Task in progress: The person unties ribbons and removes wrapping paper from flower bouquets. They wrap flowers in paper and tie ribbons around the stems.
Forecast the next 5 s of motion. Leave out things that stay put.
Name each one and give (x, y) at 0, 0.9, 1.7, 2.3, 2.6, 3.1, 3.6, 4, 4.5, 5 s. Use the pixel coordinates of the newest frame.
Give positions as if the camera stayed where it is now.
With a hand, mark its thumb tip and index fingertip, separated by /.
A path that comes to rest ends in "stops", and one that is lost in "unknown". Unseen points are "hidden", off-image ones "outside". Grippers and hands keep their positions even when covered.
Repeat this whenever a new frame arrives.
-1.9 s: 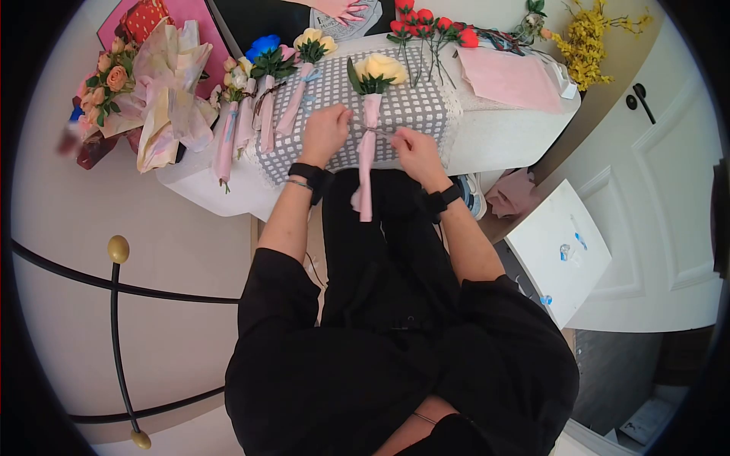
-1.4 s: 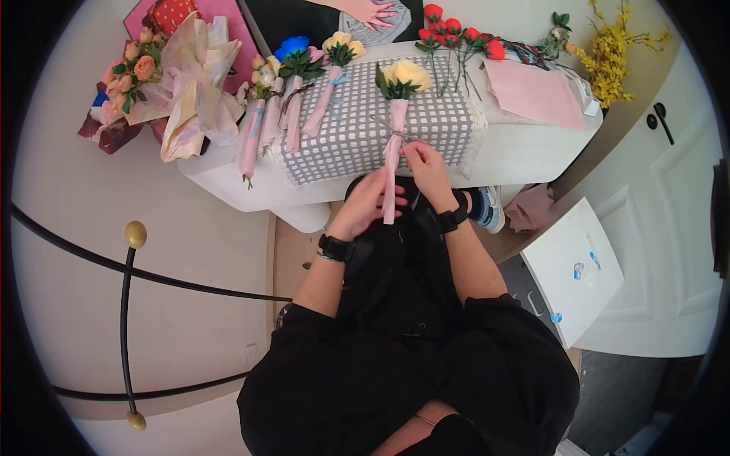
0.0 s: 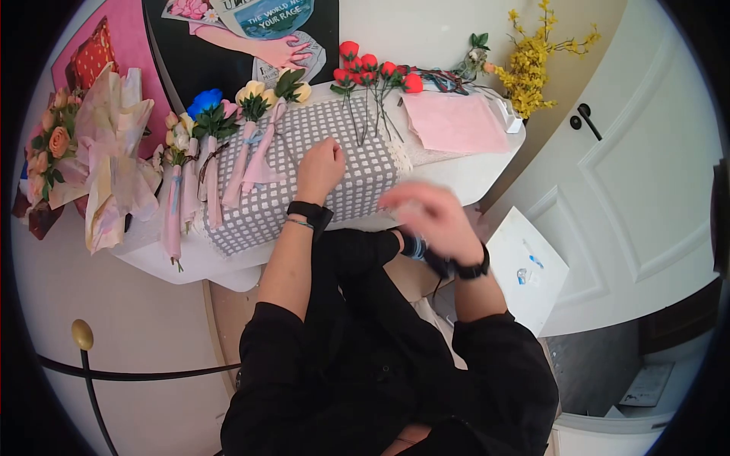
bunch of three red roses: (378, 89) (378, 89) (378, 89) (378, 89) (378, 89) (378, 89) (379, 84) (368, 75) (325, 63) (314, 68)
pink wrapping paper sheet: (455, 122) (455, 122) (455, 122) (424, 133) (452, 122) (447, 119) stops
left hand: (337, 151)/(333, 153) (280, 151)/(274, 146) (321, 148)/(311, 144) (327, 124)/(312, 127) (343, 98)/(327, 99) (343, 99)/(335, 102) (360, 89)/(357, 88) (359, 90)/(354, 90) (325, 88)/(322, 100) (319, 89)/(317, 100)
right hand: (406, 218)/(395, 206) (393, 184)/(392, 179) (421, 169)/(431, 146) (434, 182)/(445, 156) (449, 185)/(454, 156) (434, 159)/(435, 150) (433, 157)/(433, 152) (432, 155)/(430, 151) (420, 141)/(423, 143) (346, 119)/(353, 118)

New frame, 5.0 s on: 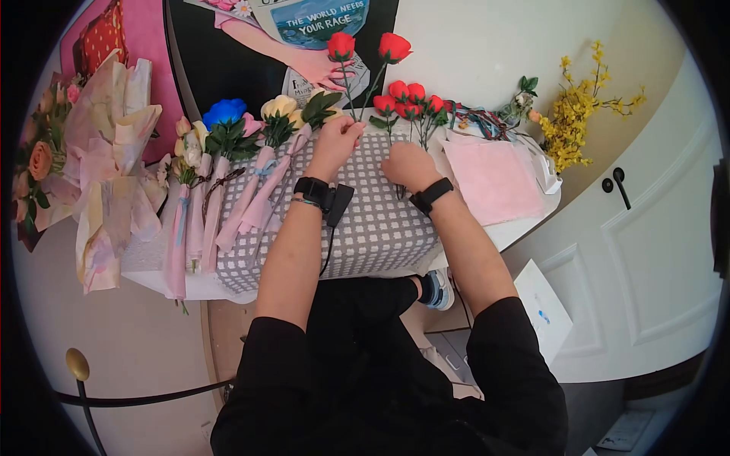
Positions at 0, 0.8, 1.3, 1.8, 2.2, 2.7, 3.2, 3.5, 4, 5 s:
bunch of three red roses: (358, 93) (371, 104) (374, 107) (375, 105) (398, 107) (393, 104) (392, 109) (399, 108) (401, 102) (414, 105)
left hand: (363, 124)/(359, 136) (369, 133)/(366, 143) (371, 135)/(368, 144) (372, 136)/(372, 143) (381, 134)/(385, 140) (386, 139)/(384, 145) (387, 141)/(387, 148) (390, 146)/(390, 149) (396, 144)/(398, 151) (398, 148)/(403, 159)
right hand: (389, 163)/(395, 162) (411, 144)/(414, 145) (426, 146)/(432, 149) (425, 140)/(426, 151) (401, 138)/(404, 150) (395, 150)/(403, 158) (386, 158)/(390, 167) (392, 158)/(396, 168) (395, 126)/(403, 138) (401, 124)/(401, 141)

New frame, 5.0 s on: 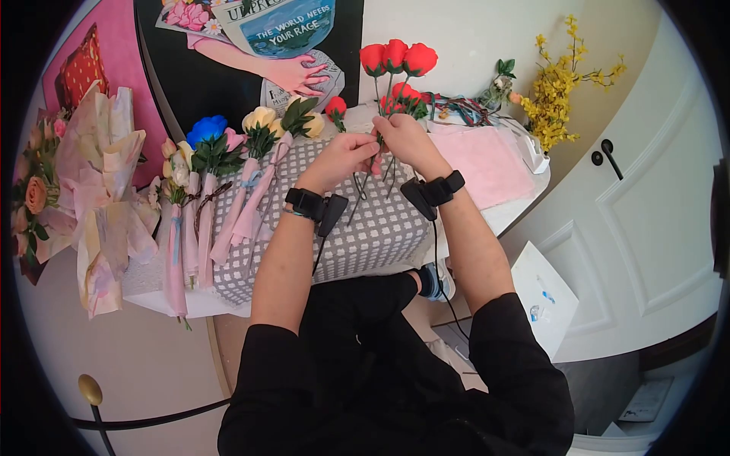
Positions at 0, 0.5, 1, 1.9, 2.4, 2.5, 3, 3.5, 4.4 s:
bunch of three red roses: (389, 100) (390, 101) (374, 109) (414, 227) (414, 236) (404, 235) (340, 238) (325, 274) (262, 299)
pink wrapping paper sheet: (480, 164) (480, 164) (480, 164) (480, 164) (480, 164) (480, 164) (480, 164) (486, 169) (337, 242)
left hand: (376, 145)/(382, 155) (367, 129)/(380, 130) (379, 131)/(383, 141) (421, 251)/(418, 259) (429, 289)/(420, 281) (418, 289)/(408, 280) (353, 280)/(360, 281) (338, 318)/(349, 317) (287, 343)/(301, 343)
right hand: (377, 120)/(380, 138) (383, 119)/(381, 140) (378, 143)/(378, 157) (425, 290)/(413, 293) (417, 294)/(411, 284) (415, 297)/(413, 283) (447, 254)/(444, 234) (471, 215)/(469, 206) (278, 313)/(278, 301)

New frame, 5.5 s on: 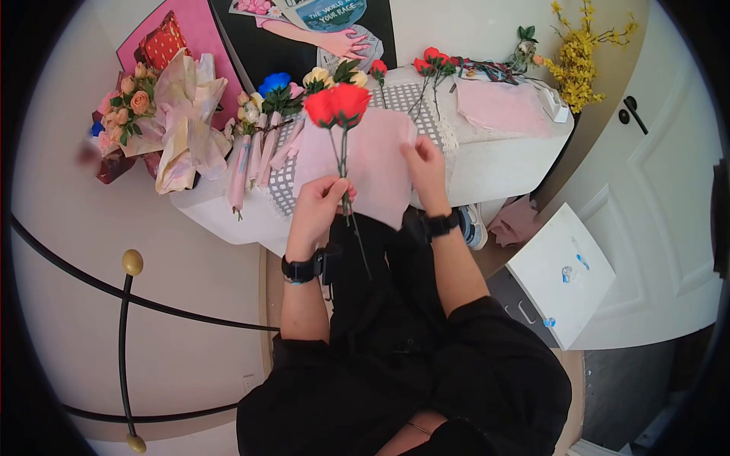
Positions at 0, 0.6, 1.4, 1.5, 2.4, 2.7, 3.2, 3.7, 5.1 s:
bunch of three red roses: (340, 148) (406, 154) (446, 173) (446, 173) (461, 175) (469, 175) (472, 179) (459, 179) (427, 181)
pink wrapping paper sheet: (359, 163) (363, 171) (354, 220) (355, 220) (375, 201) (382, 197) (387, 194) (378, 201) (353, 220)
left hand: (344, 180)/(352, 191) (389, 195)/(390, 199) (396, 215)/(400, 205) (393, 218)/(397, 207) (359, 237)/(353, 231) (351, 228)/(348, 216) (352, 243)/(352, 243) (382, 238)/(377, 227) (392, 199)/(398, 176)
right hand: (401, 149)/(404, 152) (422, 184)/(406, 184) (411, 188)/(394, 177) (417, 180)/(397, 176) (441, 168)/(426, 159) (446, 174)/(437, 159) (445, 170)/(431, 159) (436, 173)/(424, 166) (394, 194)/(381, 184)

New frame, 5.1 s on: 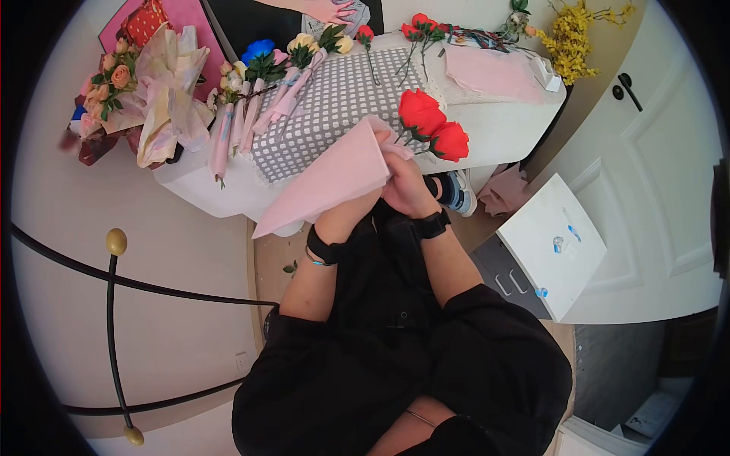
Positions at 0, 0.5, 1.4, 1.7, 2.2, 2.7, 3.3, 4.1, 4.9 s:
bunch of three red roses: (415, 137) (410, 138) (410, 146) (410, 144) (428, 142) (441, 140) (432, 139) (419, 145) (430, 145)
pink wrapping paper sheet: (336, 177) (316, 174) (322, 188) (322, 191) (344, 172) (360, 166) (352, 180) (335, 188) (353, 166)
left hand: (378, 155)/(384, 130) (380, 149)/(384, 142) (391, 168)/(401, 160) (380, 156)/(387, 144) (378, 189)/(373, 170) (371, 194)/(365, 179) (365, 190)/(364, 168) (373, 201)/(379, 187) (358, 212)/(354, 195)
right hand: (380, 150)/(366, 142) (378, 154)/(364, 144) (368, 172)/(362, 158) (374, 160)/(361, 155) (394, 140)/(376, 135) (407, 134)/(392, 127) (395, 138)/(382, 133) (392, 146)/(367, 147) (406, 137)/(378, 133)

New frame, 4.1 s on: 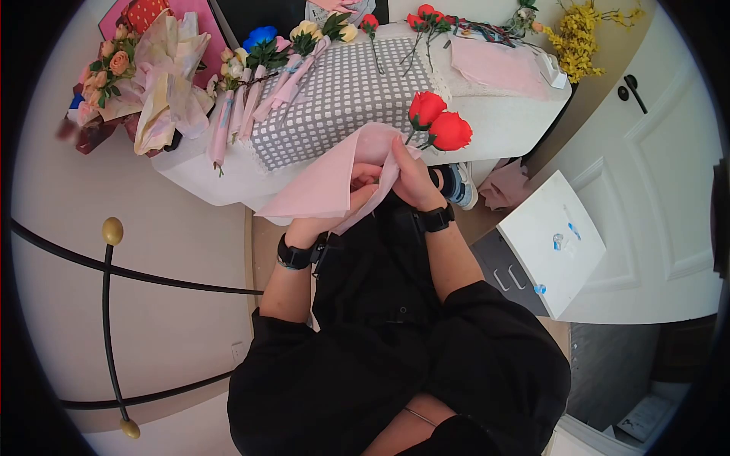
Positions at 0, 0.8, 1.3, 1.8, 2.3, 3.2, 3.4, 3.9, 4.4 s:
bunch of three red roses: (423, 136) (434, 135) (426, 139) (426, 138) (433, 146) (455, 142) (449, 142) (440, 136) (428, 135)
pink wrapping paper sheet: (336, 177) (355, 155) (343, 149) (336, 167) (353, 147) (357, 131) (357, 141) (362, 174) (351, 168)
left hand: (375, 191)/(381, 177) (359, 202)/(356, 184) (340, 187)/(335, 175) (375, 163)/(374, 159) (371, 174)/(368, 160) (342, 183)/(341, 166) (352, 170)/(351, 162) (384, 186)/(390, 201) (383, 198)/(380, 201)
right hand: (396, 136)/(369, 136) (410, 127)/(382, 122) (397, 129)/(378, 125) (387, 136)/(376, 135) (403, 129)/(379, 129) (425, 126)/(406, 117) (414, 131)/(402, 121) (421, 134)/(400, 130) (412, 136)/(388, 131)

